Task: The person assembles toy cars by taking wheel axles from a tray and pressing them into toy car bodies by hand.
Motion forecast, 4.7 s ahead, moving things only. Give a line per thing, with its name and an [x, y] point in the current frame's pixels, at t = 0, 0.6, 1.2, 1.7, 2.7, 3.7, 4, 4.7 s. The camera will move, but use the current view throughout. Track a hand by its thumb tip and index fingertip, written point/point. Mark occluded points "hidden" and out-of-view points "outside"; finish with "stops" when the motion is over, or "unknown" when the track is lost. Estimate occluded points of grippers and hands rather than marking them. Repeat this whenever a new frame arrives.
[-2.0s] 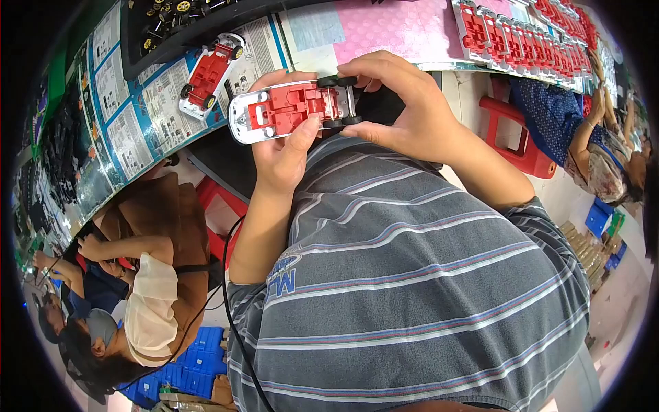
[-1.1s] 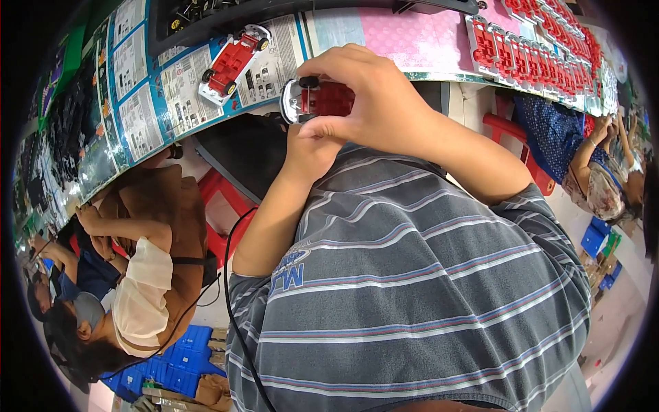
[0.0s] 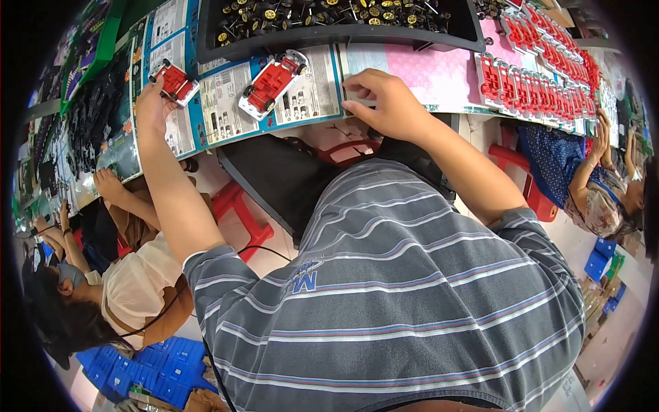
red and white toy car body: [272, 84] [295, 92] [347, 105] [356, 118] [345, 120] [353, 110] [357, 113] [368, 113]
axle with black wheels: [160, 71] [173, 60] [173, 60] hidden hidden hidden hidden hidden
axle with black wheels: [288, 64] [304, 70] [346, 75] [345, 87] [443, 42] hidden hidden hidden
left hand: [159, 77]/[168, 79] [302, 113]/[271, 98] [314, 126]/[316, 97] [329, 114]/[349, 94] [326, 118]/[345, 102] [328, 111]/[344, 97] [332, 111]/[347, 98] [361, 125]/[358, 94]
right hand: [348, 106]/[347, 86] [331, 108]/[327, 99] [352, 113]/[351, 87] [369, 115]/[364, 95] [419, 48]/[427, 35] outside [431, 6]/outside [350, 110]/[372, 81]

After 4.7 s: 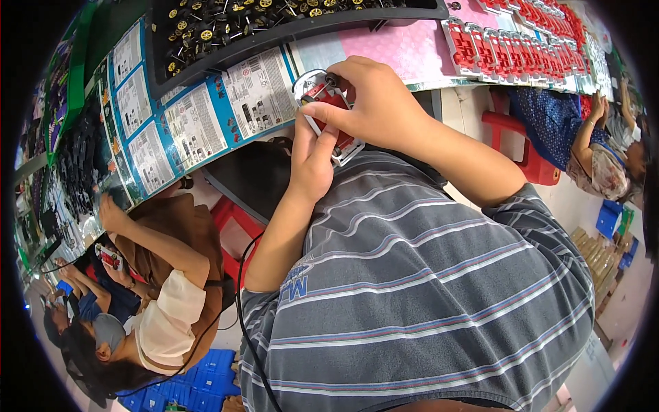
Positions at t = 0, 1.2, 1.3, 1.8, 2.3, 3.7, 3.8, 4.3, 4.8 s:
red and white toy car body: [328, 115] [325, 127] [325, 126] [331, 126] [340, 122] [332, 120] [334, 120] stops
axle with black wheels: [320, 90] [313, 97] [312, 96] [324, 98] [335, 95] hidden hidden hidden hidden
left hand: [330, 125]/[323, 93] [320, 130]/[328, 101] [319, 129]/[329, 102] [331, 132]/[329, 99] [344, 127]/[338, 96] [329, 123]/[332, 99] [331, 123]/[333, 98] [338, 127]/[334, 96] unknown
right hand: [313, 113]/[332, 77] [336, 101]/[343, 71] [337, 101]/[344, 71] [322, 111]/[333, 79] [328, 109]/[341, 79] outside outside [330, 112]/[339, 78] [316, 116]/[340, 79]

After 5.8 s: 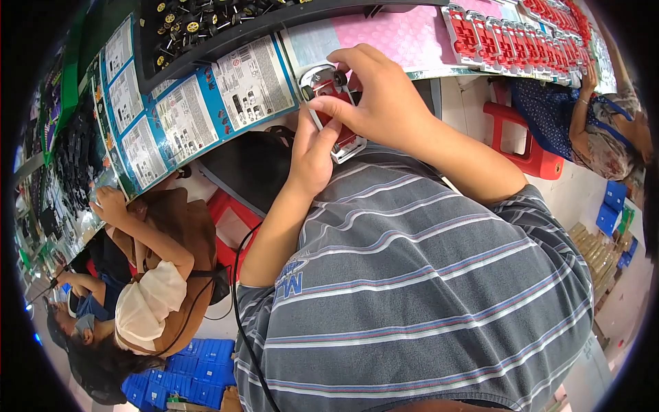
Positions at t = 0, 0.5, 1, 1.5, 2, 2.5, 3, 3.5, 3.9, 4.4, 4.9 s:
left hand: [335, 120]/[334, 89] [335, 116]/[330, 89] [334, 121]/[329, 91] [334, 118]/[330, 90] [335, 116]/[333, 90] [333, 123]/[326, 90] [333, 121]/[331, 90] [332, 121]/[329, 88] [331, 121]/[331, 90] [331, 123]/[332, 92] [337, 127]/[337, 103]
right hand: [319, 105]/[334, 63] outside outside outside outside outside [339, 75]/[344, 65] [334, 87]/[340, 71] [337, 93]/[338, 74] [334, 100]/[337, 71] [313, 116]/[334, 70]

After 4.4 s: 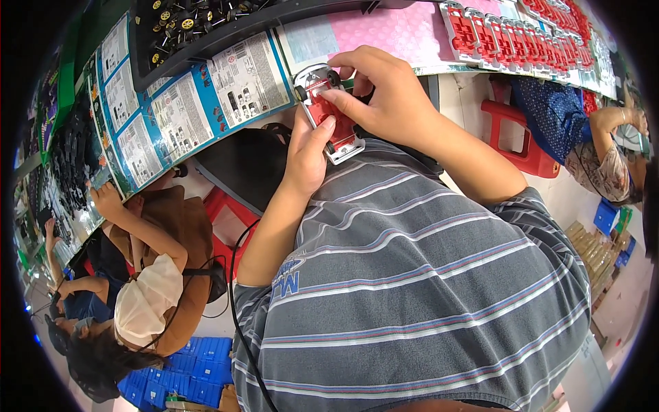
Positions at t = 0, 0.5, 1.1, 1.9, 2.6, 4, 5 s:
axle with black wheels: [317, 84] [323, 90] outside hidden hidden hidden hidden
right hand: [332, 97]/[334, 67] [310, 113]/[332, 66] outside outside outside [320, 111]/[336, 64] [319, 103]/[336, 61]

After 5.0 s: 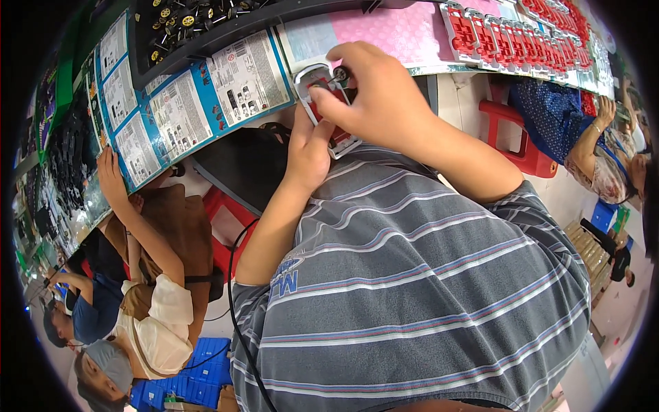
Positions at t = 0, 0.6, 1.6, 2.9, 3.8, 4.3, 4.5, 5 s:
red and white toy car body: [327, 109] [289, 101] [286, 102] [283, 106] [294, 108] [301, 105] [299, 104] [295, 102]
axle with black wheels: [332, 80] [338, 118] [331, 122] [453, 10] hidden hidden hidden hidden
left hand: [329, 114]/[328, 89] [282, 109]/[279, 79] [283, 109]/[279, 80] [275, 110]/[268, 84] [290, 114]/[284, 89] [297, 112]/[294, 84] [293, 109]/[291, 84] [288, 109]/[286, 81]
right hand: [319, 101]/[337, 60] [335, 145]/[347, 94] [327, 148]/[336, 99] [438, 23]/[457, 10] outside outside outside [367, 72]/[367, 58]

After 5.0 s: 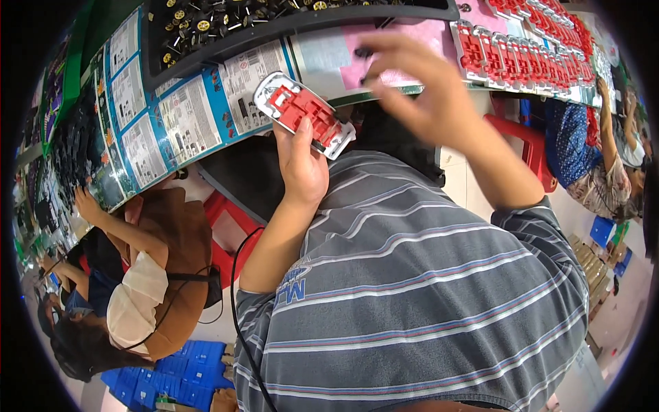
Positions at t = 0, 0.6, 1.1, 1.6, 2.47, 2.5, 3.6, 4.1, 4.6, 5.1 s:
red and white toy car body: [304, 114] [297, 123] [294, 122] [295, 123] [290, 123] [292, 124] [260, 129] [136, 130] [123, 134] [107, 131]
red and white toy car body: [471, 51] [471, 51] [471, 51] [471, 51] [471, 51] [471, 51] [471, 51] [471, 51] [468, 47] [332, 123]
axle with black wheels: [364, 66] [341, 140] [335, 137] [335, 139] [337, 126] [334, 120] [256, 97] [127, 118] hidden hidden
left hand: [297, 121]/[296, 93] [289, 125]/[281, 98] [289, 126]/[283, 96] [285, 125]/[285, 98] [293, 125]/[287, 99] [296, 125]/[289, 99] [278, 125]/[281, 94] [135, 125]/[136, 115] [115, 131]/[107, 140] [335, 138]/[346, 103]
right hand: [377, 88]/[377, 74] [343, 164]/[351, 131] [337, 161]/[341, 125] [336, 165]/[338, 119] [335, 150]/[343, 96] [334, 145]/[341, 90] [301, 119]/[283, 80] [391, 71]/[392, 51] [457, 83]/[456, 69] [394, 134]/[395, 119]

